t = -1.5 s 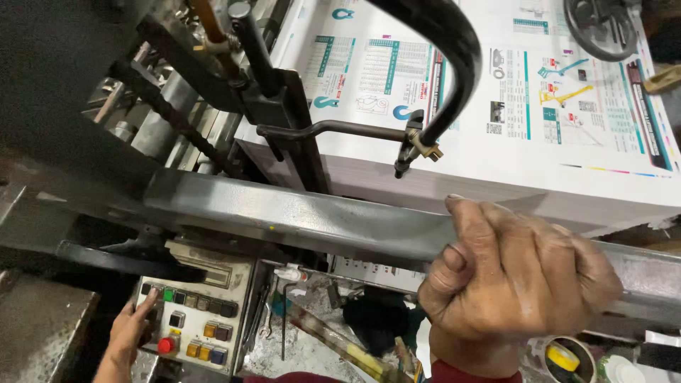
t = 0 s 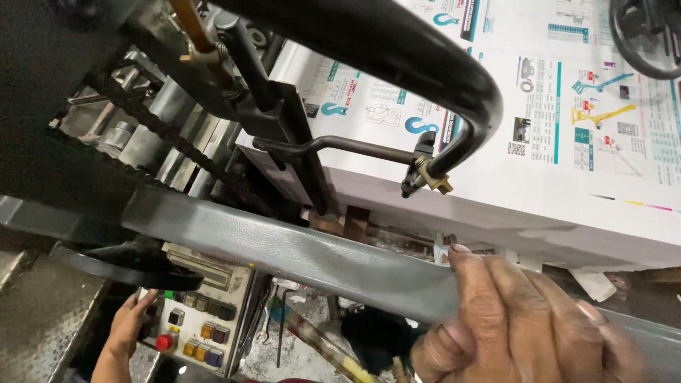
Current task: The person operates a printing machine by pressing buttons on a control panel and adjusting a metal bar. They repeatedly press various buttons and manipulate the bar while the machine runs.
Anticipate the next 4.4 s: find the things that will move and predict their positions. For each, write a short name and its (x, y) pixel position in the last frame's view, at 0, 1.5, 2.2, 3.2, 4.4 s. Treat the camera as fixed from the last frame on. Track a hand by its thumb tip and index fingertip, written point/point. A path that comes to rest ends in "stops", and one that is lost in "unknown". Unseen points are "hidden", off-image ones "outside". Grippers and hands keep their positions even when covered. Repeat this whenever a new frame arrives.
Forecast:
left hand: (152, 291)/(155, 291) (154, 300)/(157, 297) (146, 295)/(146, 301) (132, 302)/(133, 311) (125, 305)/(129, 312)
right hand: (475, 313)/(477, 259) (654, 277)/(648, 257) (285, 230)/(284, 219) (251, 176)/(255, 155) (296, 160)/(279, 134)

